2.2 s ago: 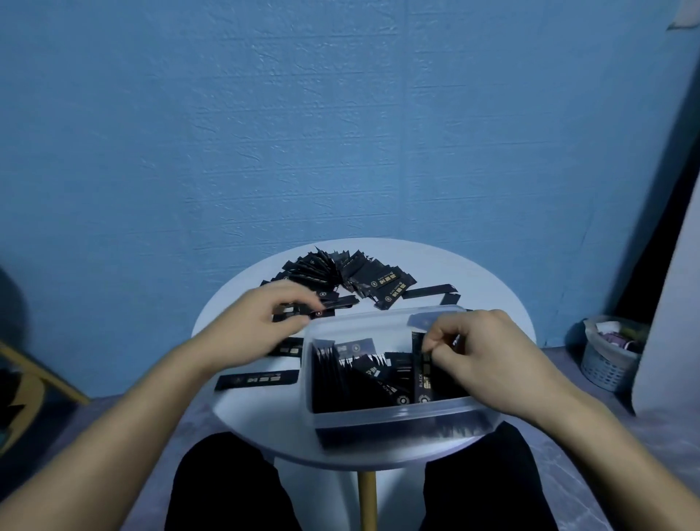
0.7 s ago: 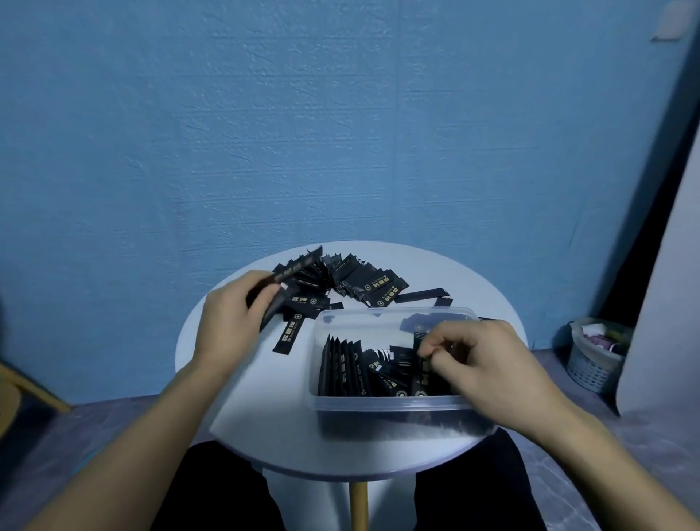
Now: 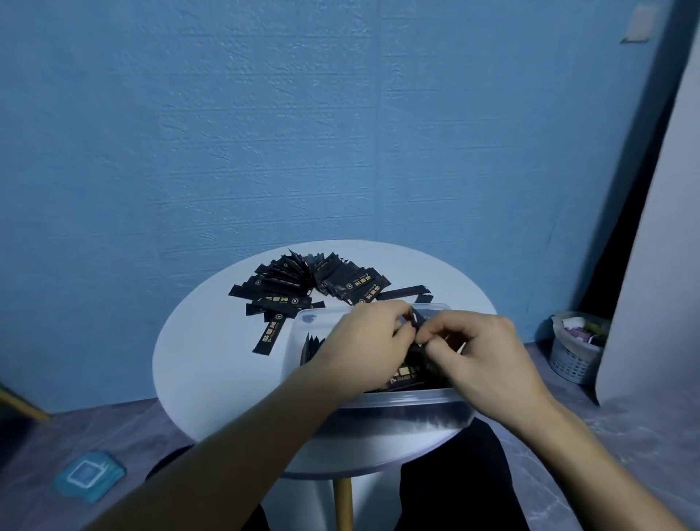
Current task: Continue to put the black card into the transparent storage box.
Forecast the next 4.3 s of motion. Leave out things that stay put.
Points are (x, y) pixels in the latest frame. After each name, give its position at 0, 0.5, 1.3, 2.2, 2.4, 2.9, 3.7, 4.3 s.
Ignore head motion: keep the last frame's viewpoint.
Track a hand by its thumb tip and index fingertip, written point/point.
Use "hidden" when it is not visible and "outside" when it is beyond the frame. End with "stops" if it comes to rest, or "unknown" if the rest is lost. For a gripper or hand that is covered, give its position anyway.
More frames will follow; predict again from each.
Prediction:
transparent storage box: (381, 363) (381, 363) (369, 373) (371, 372) (371, 371) (369, 368) stops
left hand: (401, 322)/(400, 342) (319, 356)/(347, 364) (310, 373)/(328, 390) (287, 374)/(305, 381) (313, 370)/(312, 384) (323, 386)/(321, 379) (317, 383)/(318, 361) (319, 386)/(321, 345)
right hand: (429, 341)/(418, 347) (398, 360)/(388, 358) (355, 365)/(356, 369) (354, 374)/(370, 366) (357, 359)/(367, 354) (344, 373)/(357, 351) (345, 343)/(361, 336) (312, 365)/(324, 376)

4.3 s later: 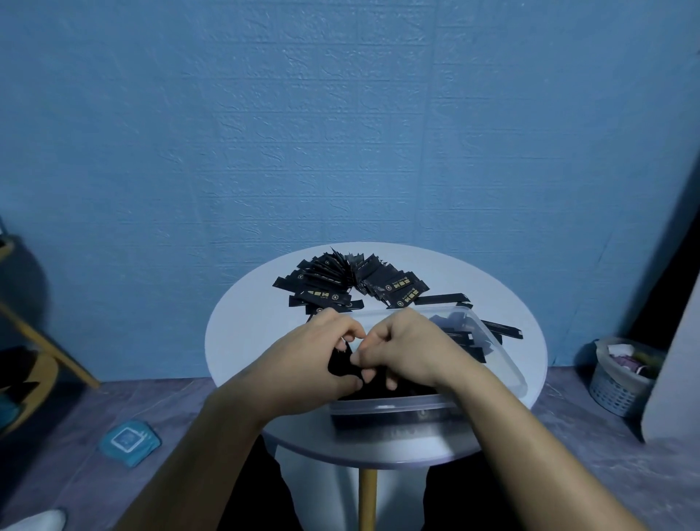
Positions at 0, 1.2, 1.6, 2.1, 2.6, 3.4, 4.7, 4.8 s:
black card with gold print: hidden hidden (389, 358) (363, 371) hidden hidden hidden hidden
left hand: (361, 379)/(365, 341) (368, 389)/(360, 375) (373, 390)/(357, 374) (372, 393)/(358, 354) (379, 400)/(358, 368) (371, 401)/(361, 367) (388, 402)/(369, 354) (389, 399)/(364, 360)
right hand: (355, 359)/(366, 371) (436, 398)/(422, 392) (373, 331)/(391, 333) (361, 367)/(370, 361) (382, 380)/(371, 373) (421, 366)/(419, 357) (380, 384)/(364, 377) (381, 383)/(367, 379)

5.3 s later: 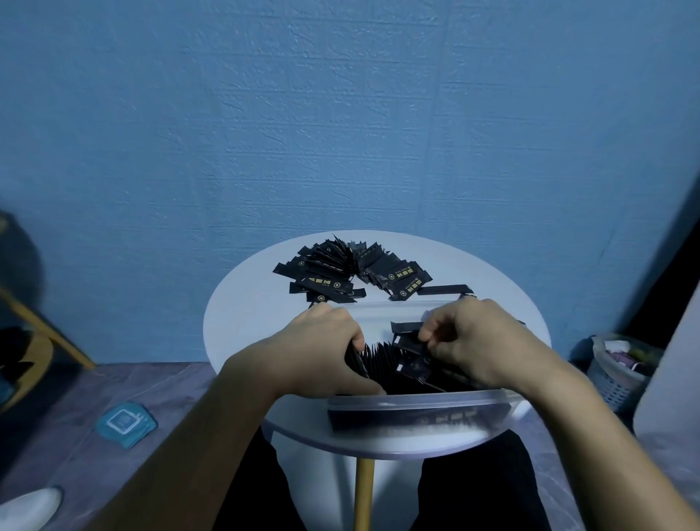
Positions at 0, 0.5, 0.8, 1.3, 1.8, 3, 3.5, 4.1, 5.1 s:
black card with gold print: hidden (418, 363) (395, 336) (369, 360) hidden hidden hidden hidden hidden
left hand: (385, 390)/(362, 348) (385, 389)/(364, 349) (385, 392)/(364, 350) (389, 394)/(362, 351) (380, 366)/(371, 319) (393, 387)/(372, 349) (390, 385)/(370, 348) (392, 385)/(370, 355) (399, 384)/(374, 346)
right hand: (435, 349)/(421, 344) (431, 371)/(418, 353) (391, 332)/(404, 330) (366, 349)/(380, 349) (366, 351)/(379, 354) (432, 369)/(429, 347) (436, 373)/(431, 353) (377, 348)/(399, 357) (405, 370)/(417, 347)

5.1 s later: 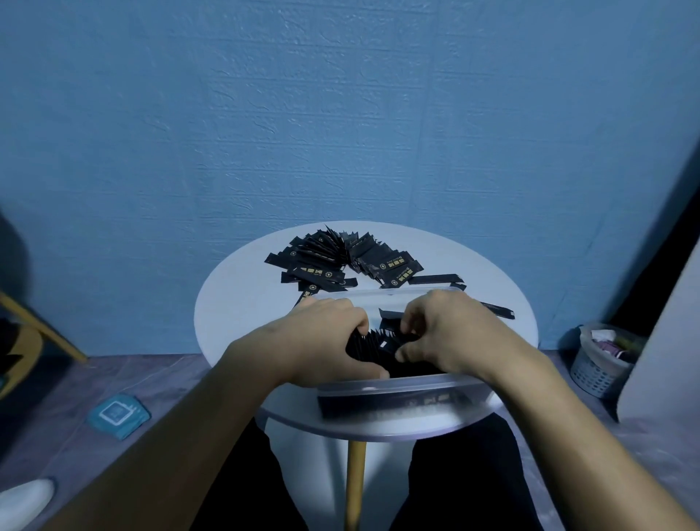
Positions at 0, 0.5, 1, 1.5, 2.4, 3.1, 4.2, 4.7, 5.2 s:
black card with gold print: hidden hidden hidden hidden hidden (409, 322) hidden hidden (394, 325)
left hand: (388, 370)/(364, 333) (384, 370)/(364, 335) (391, 371)/(369, 323) (395, 370)/(362, 341) (394, 375)/(372, 344) (393, 376)/(374, 343) (396, 376)/(359, 345) (405, 365)/(359, 347) (403, 374)/(362, 348)
right hand: (394, 356)/(406, 334) (406, 334)/(416, 336) (380, 332)/(386, 333) (379, 336)/(385, 335) (398, 362)/(429, 382) (414, 351)/(419, 366) (376, 346)/(386, 341) (388, 344)/(378, 342) (399, 327)/(394, 323)

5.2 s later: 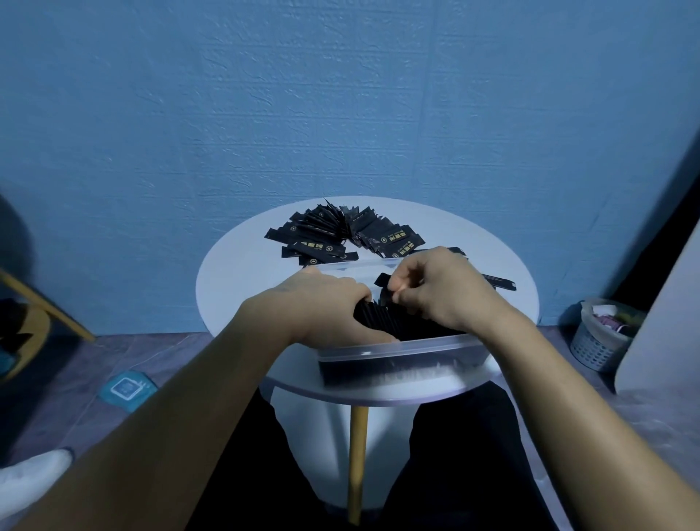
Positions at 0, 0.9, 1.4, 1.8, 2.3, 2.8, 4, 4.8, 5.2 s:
black card with gold print: (395, 293) (397, 308) (380, 308) hidden hidden hidden hidden hidden hidden
left hand: (403, 339)/(362, 318) (404, 338)/(358, 320) (404, 338)/(360, 313) (407, 341)/(362, 313) (405, 340)/(364, 312) (406, 340)/(366, 311) (405, 337)/(370, 305) (407, 337)/(370, 305) (404, 337)/(366, 311)
right hand: (400, 297)/(395, 293) (392, 299)/(404, 306) (373, 310)/(393, 333) (402, 295)/(407, 295) (408, 310)/(411, 300) (409, 291)/(409, 288) (435, 288)/(422, 281) (434, 302)/(422, 298) (422, 299)/(414, 293)

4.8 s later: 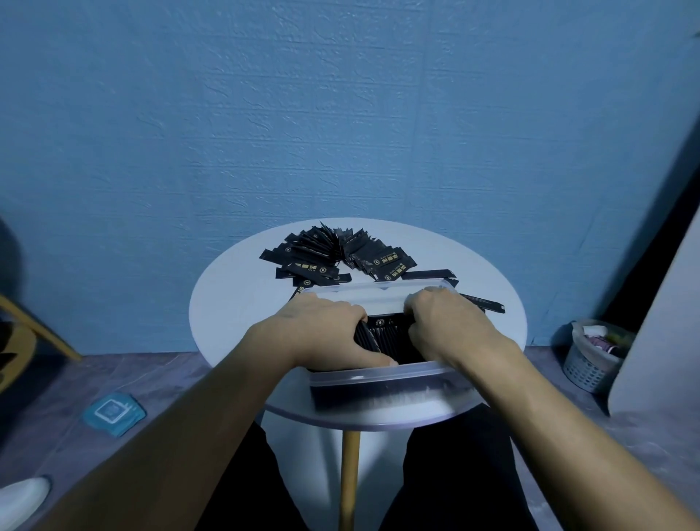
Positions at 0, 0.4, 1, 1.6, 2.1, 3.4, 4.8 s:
left hand: (398, 361)/(362, 328) (395, 361)/(358, 334) (398, 360)/(352, 341) (404, 361)/(364, 325) (401, 365)/(373, 333) (407, 360)/(361, 335) (389, 367)/(370, 322)
right hand: (424, 326)/(413, 321) (414, 322)/(406, 316) (389, 325)/(387, 310) (399, 332)/(387, 337) (398, 331)/(377, 319) (396, 336)/(378, 351) (378, 297)/(378, 255)

